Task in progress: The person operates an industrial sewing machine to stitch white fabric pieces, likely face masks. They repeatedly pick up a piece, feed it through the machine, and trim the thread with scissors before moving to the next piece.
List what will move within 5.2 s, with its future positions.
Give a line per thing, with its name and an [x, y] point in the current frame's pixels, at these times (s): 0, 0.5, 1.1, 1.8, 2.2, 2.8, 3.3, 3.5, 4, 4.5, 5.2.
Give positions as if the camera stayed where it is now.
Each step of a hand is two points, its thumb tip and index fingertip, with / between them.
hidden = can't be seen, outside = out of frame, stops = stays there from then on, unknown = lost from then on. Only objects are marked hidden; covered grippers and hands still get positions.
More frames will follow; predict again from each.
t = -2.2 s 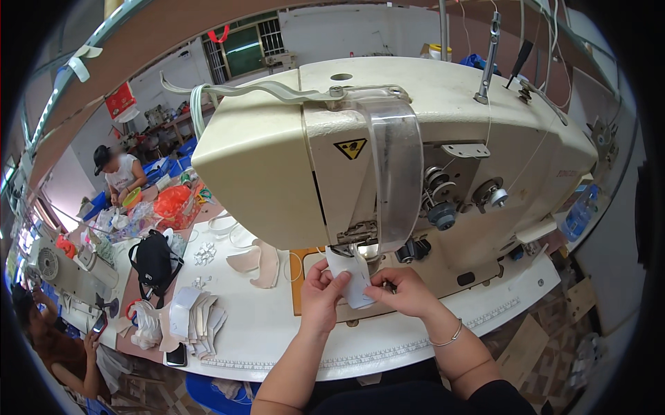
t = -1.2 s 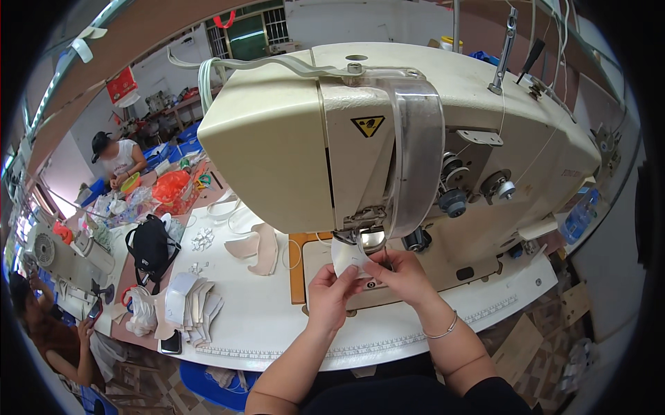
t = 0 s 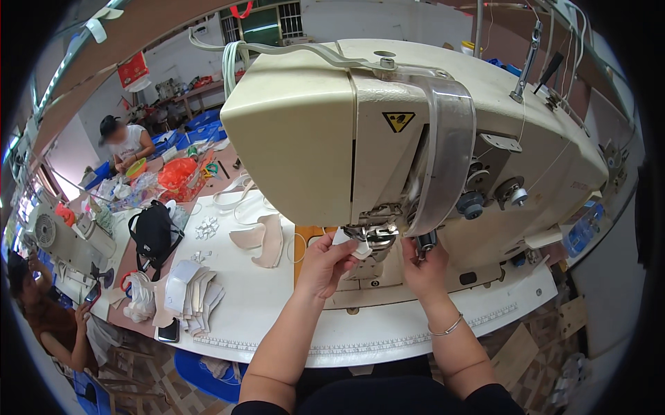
white fabric piece with beige backing: [351, 243] [347, 242] [350, 234] [347, 239] [344, 240] [366, 247] [369, 229] [370, 226] [369, 227] [368, 227] [375, 228]
thread snips with green handle: [421, 255] hidden hidden [403, 264] [408, 257] hidden hidden hidden hidden hidden hidden
left hand: [353, 243]/[352, 236] [353, 242]/[346, 230] [348, 231]/[351, 230] [337, 240]/[339, 234] [331, 232]/[337, 227] [329, 247]/[318, 225] [342, 235]/[339, 234] [343, 235]/[338, 234] [347, 236]/[340, 235] [349, 237]/[343, 235] [352, 237]/[347, 235]
right hand: [406, 250]/[411, 241] [376, 255]/[374, 246] [378, 255]/[374, 246] [408, 233]/[410, 233] [389, 251]/[397, 237] [383, 262]/[395, 235] [383, 256]/[382, 245] [382, 253]/[382, 243] [383, 246]/[387, 244] [378, 244]/[382, 241] [389, 252]/[393, 241]

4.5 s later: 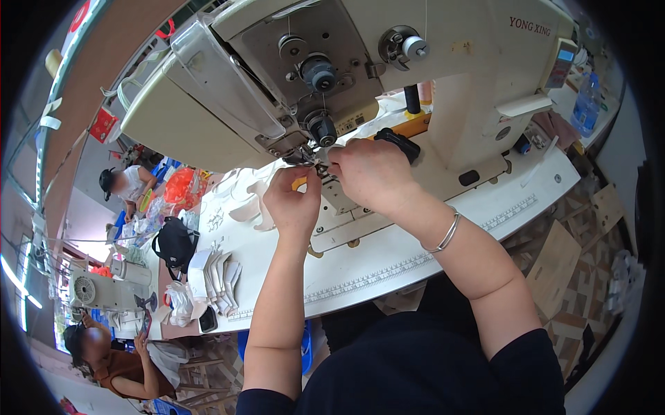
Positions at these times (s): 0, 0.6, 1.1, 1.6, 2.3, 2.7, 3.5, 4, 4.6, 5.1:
white fabric piece with beige backing: [325, 156] [331, 154] [320, 164] [311, 170] [323, 154] [321, 153] [322, 174] stops
left hand: [312, 172]/[307, 172] [314, 171]/[309, 171] [316, 174]/[313, 170] [306, 176]/[305, 177] [309, 172]/[306, 172] [310, 175]/[306, 173] [316, 185]/[319, 176] stops
right hand: [340, 168]/[345, 164] [351, 171]/[354, 160] [582, 61]/[573, 61] [606, 106]/[601, 94] [342, 168]/[346, 162] [340, 165]/[344, 160] unknown

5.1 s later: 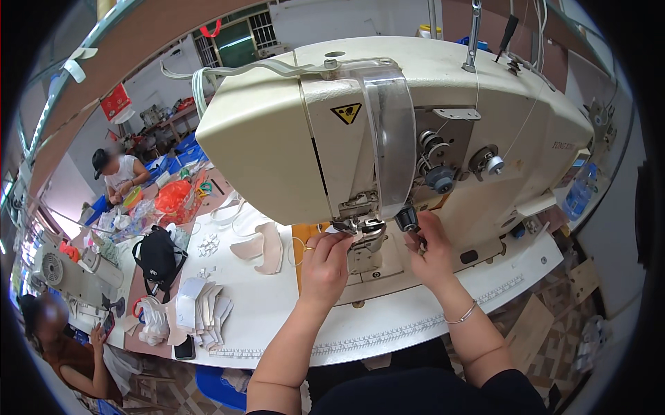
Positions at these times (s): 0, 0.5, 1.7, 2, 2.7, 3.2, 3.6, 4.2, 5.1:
white fabric piece with beige backing: [348, 234] [348, 235] [350, 244] [350, 241] [338, 229] [328, 229] [338, 226] [221, 239] [187, 299]
thread snips with green handle: [422, 246] [417, 258] [386, 255] [388, 257] [401, 270] [402, 281] [404, 308] [404, 309] [398, 309]
left hand: [340, 245]/[349, 238] [341, 246]/[347, 238] [348, 265]/[359, 255] [347, 262]/[359, 251] [338, 240]/[345, 237] [331, 237]/[325, 219] [349, 232]/[338, 206] [246, 245]/[208, 231] [277, 247]/[273, 248]
right hand: [412, 240]/[412, 216] [406, 253]/[409, 234] [368, 253]/[367, 259] [368, 247]/[366, 253] [385, 263]/[382, 268] [386, 284]/[388, 285] [405, 306]/[398, 298] [408, 305]/[399, 298] [399, 305]/[391, 298]

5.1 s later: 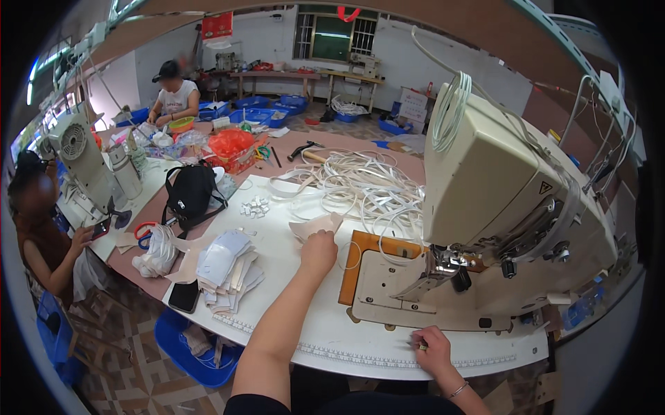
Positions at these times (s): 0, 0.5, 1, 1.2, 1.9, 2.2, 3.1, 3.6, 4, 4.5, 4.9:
white fabric piece with beige backing: [317, 237] [419, 296] [418, 283] [418, 279] [429, 275] [428, 274] [422, 262] [419, 260] [423, 260] [429, 264] [414, 307]
thread snips with green handle: [418, 344] [442, 301] [444, 285] [444, 284] [443, 293] [442, 293] [439, 309] [435, 314] [430, 317] stops
left hand: [334, 244]/[328, 243] [420, 290]/[414, 289] [416, 264]/[412, 266] [418, 262]/[418, 261] [407, 287]/[426, 283] [409, 283]/[426, 278] [406, 258]/[415, 258] [405, 256]/[412, 254] [410, 259]/[417, 258] [414, 279]/[424, 275] [418, 275]/[422, 269]
right hand: [419, 341]/[417, 333] [431, 300]/[427, 304] [430, 277]/[424, 284] [431, 275]/[423, 283] [433, 284]/[426, 288] [432, 281]/[425, 286] [431, 300]/[423, 303] [426, 307]/[419, 310] [421, 311]/[414, 314] stops

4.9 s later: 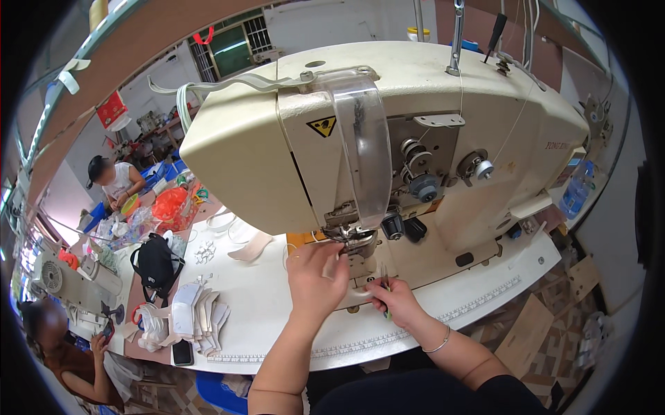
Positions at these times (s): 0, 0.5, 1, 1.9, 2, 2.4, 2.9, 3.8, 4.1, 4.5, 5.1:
white fabric piece with beige backing: [347, 288] [339, 266] [334, 265] [334, 265] [334, 265] [334, 265] [334, 265] [334, 265] [334, 264] [346, 273] [348, 271]
thread snips with green handle: [386, 286] [392, 276] [397, 311] [399, 314] [400, 313] [397, 318] [398, 319] [410, 303] [410, 292] [410, 276] [410, 244]
left hand: [336, 256]/[337, 249] [333, 244]/[320, 232] outside [303, 394]/[310, 391] [302, 381]/[308, 379] [260, 389]/[265, 382] [152, 2]/outside [282, 225]/[286, 220] [326, 238]/[329, 233] [337, 250]/[339, 241] [340, 250]/[341, 244]
right hand: [370, 286]/[368, 288] [381, 278]/[385, 277] [400, 313]/[398, 305] [404, 314]/[400, 306] [405, 313]/[399, 304] [404, 316]/[398, 307] [407, 317]/[402, 308] [399, 305]/[398, 301] [393, 242]/[394, 244] [392, 221]/[392, 229] [401, 218]/[406, 218]

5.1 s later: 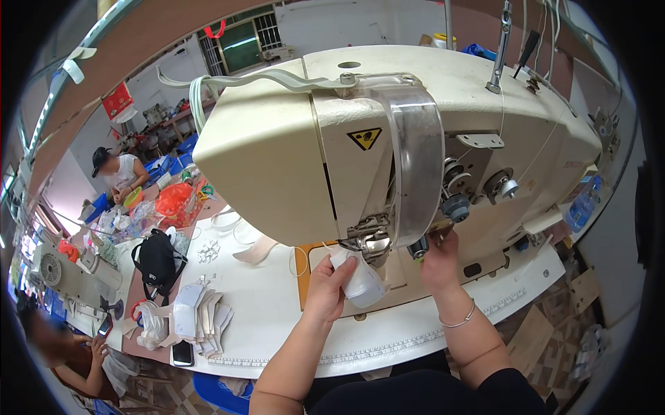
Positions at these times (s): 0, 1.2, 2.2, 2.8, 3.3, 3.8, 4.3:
white fabric piece with beige backing: [359, 281] [364, 274] [361, 271] [363, 271] [366, 268] [364, 268] [361, 271]
thread snips with green handle: [424, 256] [424, 266] [398, 274] hidden [444, 37] [424, 210] [402, 281]
left hand: [351, 258]/[352, 252] [366, 280]/[352, 267] [351, 266]/[342, 251] [346, 271]/[341, 253] [350, 277]/[354, 257] [353, 274]/[352, 257] [351, 267]/[345, 257]
right hand: [416, 229]/[421, 229] [428, 229]/[424, 233] [377, 281]/[382, 276] unknown

